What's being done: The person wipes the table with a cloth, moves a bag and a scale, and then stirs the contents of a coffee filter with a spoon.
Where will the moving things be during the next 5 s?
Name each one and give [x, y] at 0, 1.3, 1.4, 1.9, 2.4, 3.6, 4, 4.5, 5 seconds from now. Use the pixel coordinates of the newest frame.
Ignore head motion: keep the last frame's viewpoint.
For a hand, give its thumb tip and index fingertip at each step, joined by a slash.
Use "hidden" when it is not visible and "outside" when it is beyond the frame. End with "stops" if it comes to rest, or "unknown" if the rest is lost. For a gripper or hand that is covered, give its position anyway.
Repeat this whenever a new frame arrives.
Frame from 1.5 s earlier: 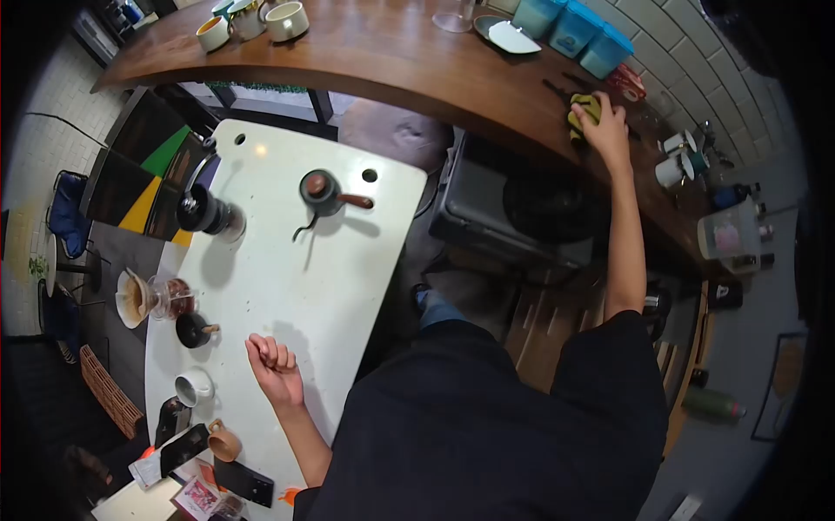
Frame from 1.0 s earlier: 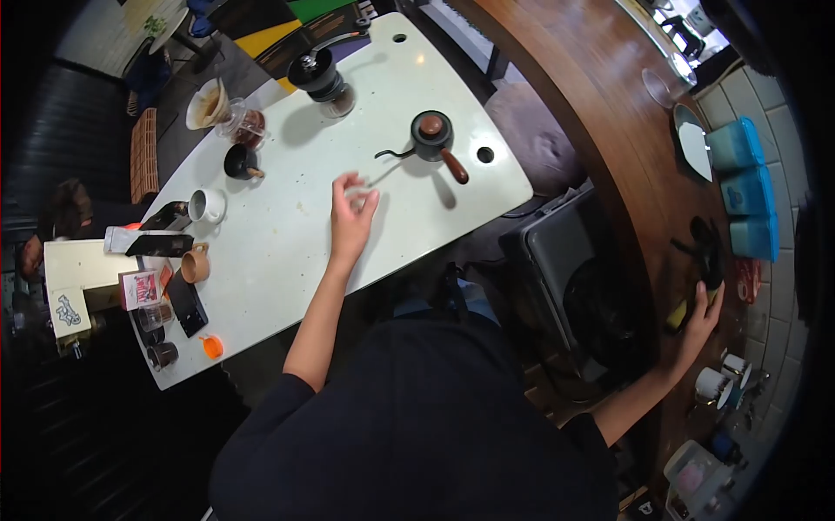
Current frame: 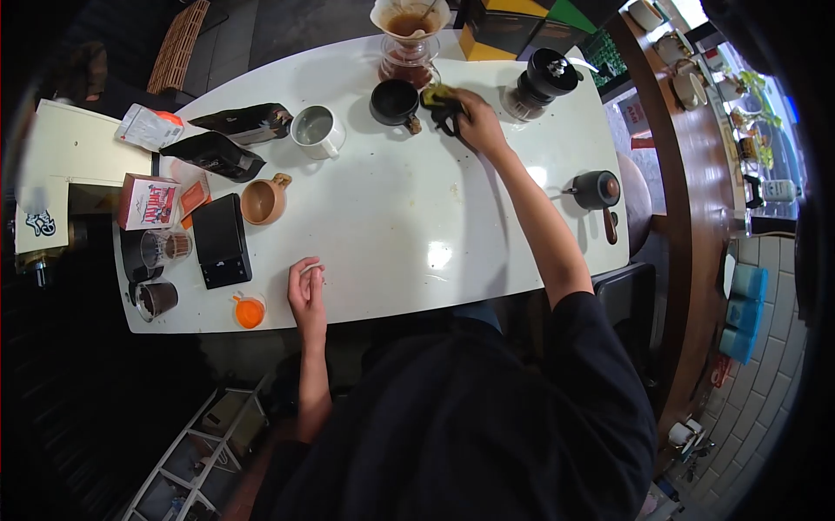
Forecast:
olive-green and black cloth: [441, 106] [413, 250] [375, 356] [575, 187] [668, 192] [647, 240] [556, 243] [539, 189] [557, 144]
manual coffee grinder: [539, 83] [539, 83] [539, 83] [539, 83] [539, 83] [539, 83] [533, 79] [531, 67] [533, 68]
left hand: [316, 270]/[315, 261] [384, 379]/[383, 369] [380, 401]/[376, 387] [373, 393]/[378, 383] [557, 246]/[533, 205] [542, 165]/[510, 137] [541, 114]/[508, 78] [539, 100]/[507, 65] [483, 231]/[446, 202]
right hand: [463, 115]/[446, 95] [423, 269]/[403, 256] [398, 356]/[369, 344] [586, 190]/[587, 172] [690, 181]/[677, 169] [642, 238]/[642, 241] [562, 253]/[553, 231] [537, 201]/[536, 169] [551, 167]/[570, 137]

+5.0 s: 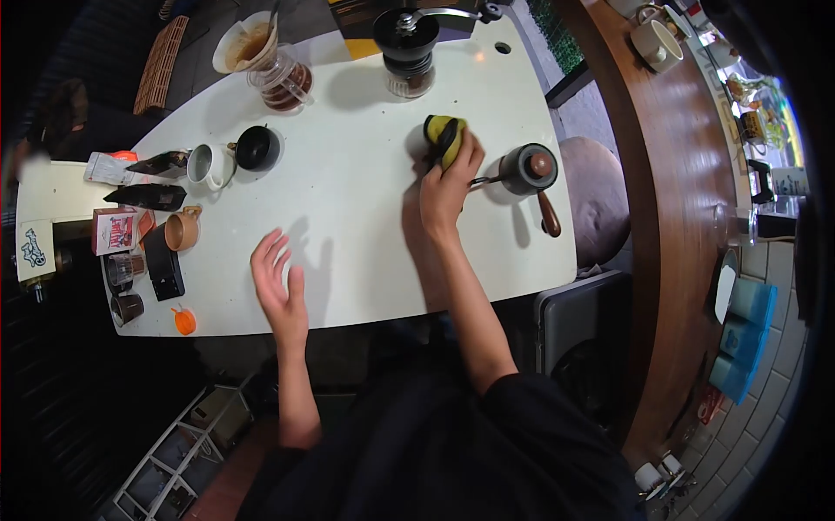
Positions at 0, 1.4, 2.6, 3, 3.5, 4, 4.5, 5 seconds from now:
olive-green and black cloth: [444, 138] [245, 338] [218, 331] [222, 263] [244, 349] [271, 263] [402, 272] [362, 293]
small clear container with orange lid: [184, 320] [184, 320] [184, 320] [184, 320] [184, 322] [177, 324] [336, 230] [339, 223]
left hand: [298, 262]/[270, 233] [260, 425]/[270, 393] [201, 403]/[204, 390] [197, 354]/[182, 350] [200, 323]/[176, 323] [194, 317]/[172, 315] [363, 245]/[335, 208] [233, 268]/[195, 258]
right hand: [438, 167]/[462, 126] [269, 333]/[254, 323] [242, 324]/[228, 317] [241, 260]/[223, 243] [263, 360]/[247, 350] [283, 266]/[279, 247] [416, 295]/[417, 259] [325, 314]/[320, 282]

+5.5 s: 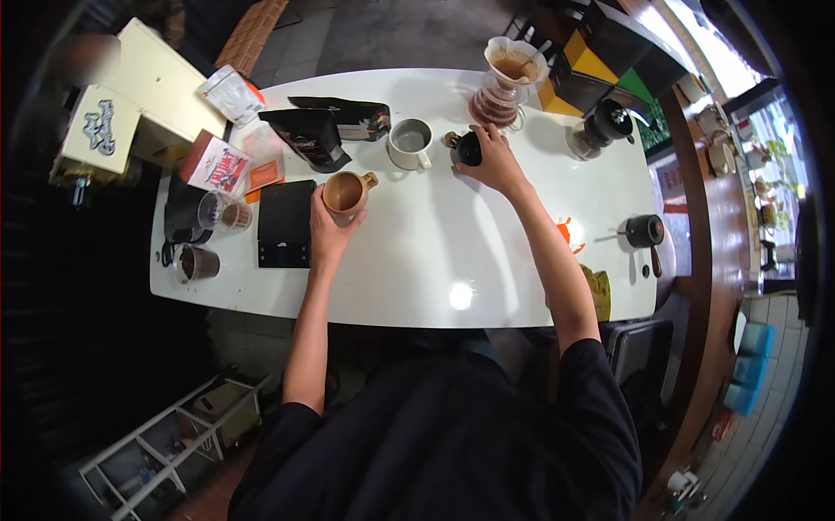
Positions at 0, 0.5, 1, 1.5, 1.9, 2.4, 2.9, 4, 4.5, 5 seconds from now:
tan ceramic cup: [344, 194] [427, 206] [527, 213] [522, 208] [544, 188] [553, 186] stops
black ceramic cup: [470, 148] [580, 183] [591, 192] [598, 194] stops
white mug: [410, 143] [410, 143] [410, 143] [410, 143] [409, 143] [416, 142] [423, 144] stops
glass carafe with coffee filter dripper: [505, 83] [505, 83] [505, 83] [505, 83] [505, 83] [505, 83] [504, 96] [497, 146] [505, 187] [533, 225]
left hand: [365, 212]/[325, 183] [444, 227]/[417, 183] [535, 237]/[523, 189] [429, 186]/[400, 160] [419, 170]/[384, 136] [439, 167]/[398, 123] [445, 168]/[404, 126] [499, 172]/[482, 135] [497, 210]/[492, 186] [521, 250]/[518, 198]
right hand: [459, 171]/[471, 125] [566, 190]/[588, 168] [580, 207]/[605, 167] [524, 232]/[519, 189] [540, 213]/[545, 169] [518, 107]/[517, 113] [507, 126]/[504, 132] [506, 186]/[501, 179] [516, 227]/[508, 225] [530, 262]/[524, 261]

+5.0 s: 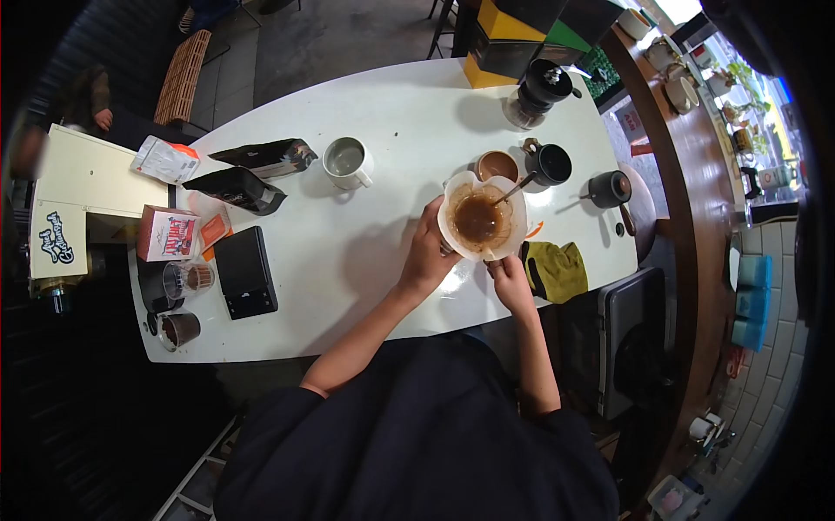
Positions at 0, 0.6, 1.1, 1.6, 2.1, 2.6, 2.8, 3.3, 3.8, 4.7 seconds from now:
olive-green and black cloth: [556, 271] [556, 271] [556, 271] [556, 277] [537, 320] [290, 311] [308, 311] [330, 294] [338, 144] [290, 155]
white mug: [347, 162] [347, 162] [350, 157] [413, 142] [437, 144] stops
black coffee bags: [240, 186] [240, 186] [240, 186] [240, 186] [240, 186] [248, 184] [248, 178] [247, 172] [207, 145] [207, 154]
left hand: [470, 249]/[453, 198] [368, 191]/[329, 158] [356, 182]/[339, 130] [420, 168]/[406, 118] [335, 209]/[314, 174] [241, 195]/[238, 142] [239, 179]/[239, 144] [236, 164]/[229, 153] [196, 134]/[192, 126] [204, 144]/[199, 123]
right hand: [486, 255]/[481, 255] [498, 263]/[503, 245] [527, 275]/[529, 254] [534, 292]/[561, 265] [560, 324]/[567, 311] [350, 301]/[357, 295] [361, 302]/[368, 297] [366, 296]/[373, 290] [354, 152]/[363, 129] [332, 146]/[337, 128]

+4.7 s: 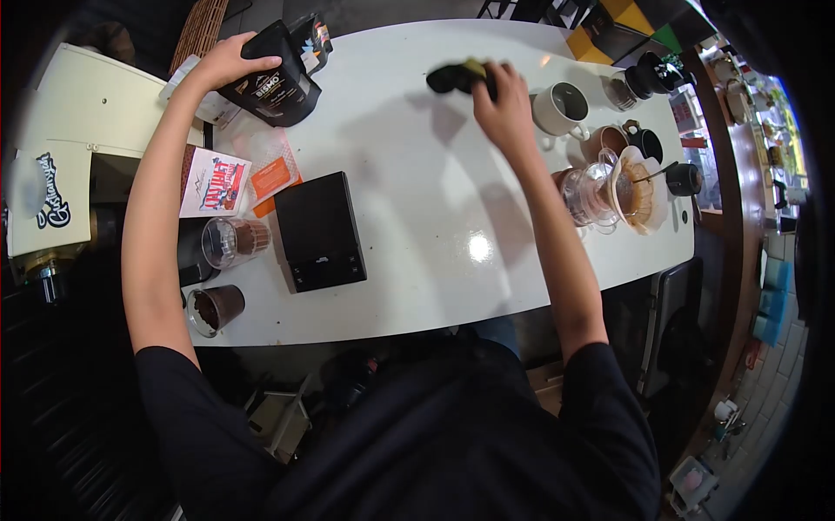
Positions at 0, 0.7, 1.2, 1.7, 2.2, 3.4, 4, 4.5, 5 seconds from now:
olive-green and black cloth: [459, 78] [438, 260] [395, 73] [490, 80] [467, 44] [361, 304] [413, 311] [457, 201] [381, 318]
black digital scale: [320, 232] [320, 232] [320, 232] [321, 230] [319, 228] [254, 269] [248, 332] [245, 361] [231, 388]
left hand: [278, 64]/[264, 43] [275, 34]/outside [335, 240]/[290, 227] [358, 238]/[291, 217] [360, 241]/[290, 214] [257, 327]/[208, 262] [234, 400]/[230, 343] [234, 424]/[236, 372] [230, 450]/[228, 400]
right hand: [475, 84]/[477, 66] [458, 274]/[449, 252] [386, 94]/[383, 86] [477, 77]/[492, 75] [445, 50]/[448, 37] [375, 315]/[350, 305] [406, 345]/[384, 328] [439, 227]/[433, 193] [394, 323]/[373, 312]

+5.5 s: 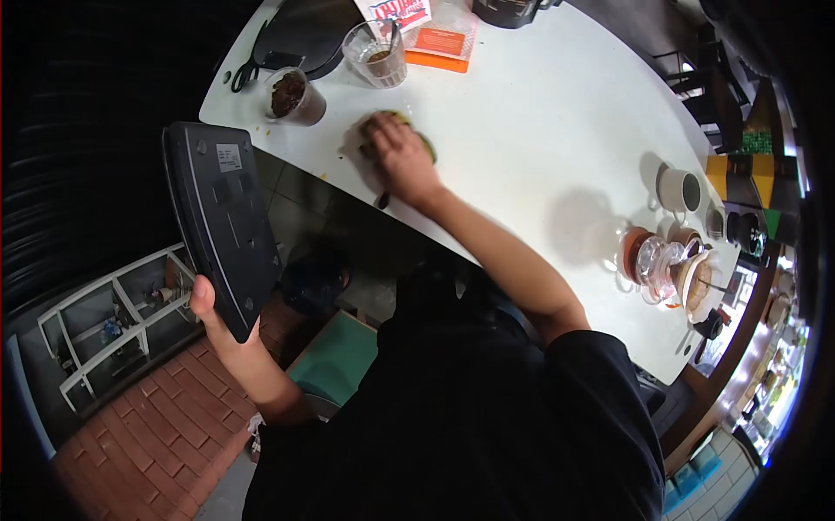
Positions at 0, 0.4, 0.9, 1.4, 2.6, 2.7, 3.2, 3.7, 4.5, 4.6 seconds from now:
olive-green and black cloth: [395, 141] [360, 164] [312, 230] [535, 269] [516, 138] [514, 185] [554, 275] [564, 261] [268, 138] [269, 151]
black digital scale: [224, 224] [215, 258] [220, 267] [488, 165] [408, 158] [409, 157] [433, 140] [426, 142] stops
left hand: [193, 284]/[219, 234] [186, 319]/[208, 266] [198, 318]/[198, 262] [501, 193]/[466, 128] [430, 200]/[402, 136] [429, 198]/[400, 136] [479, 204]/[436, 147] [369, 310]/[339, 294] [245, 263]/[234, 246] [242, 259]/[232, 243]
right hand: [379, 159]/[370, 128] [354, 174]/[348, 157] [322, 238]/[306, 221] [535, 268]/[529, 257] [515, 155]/[506, 139] [509, 209]/[502, 190] [567, 265]/[557, 254] [559, 269]/[569, 245] [260, 154]/[258, 125] [243, 166]/[241, 151]

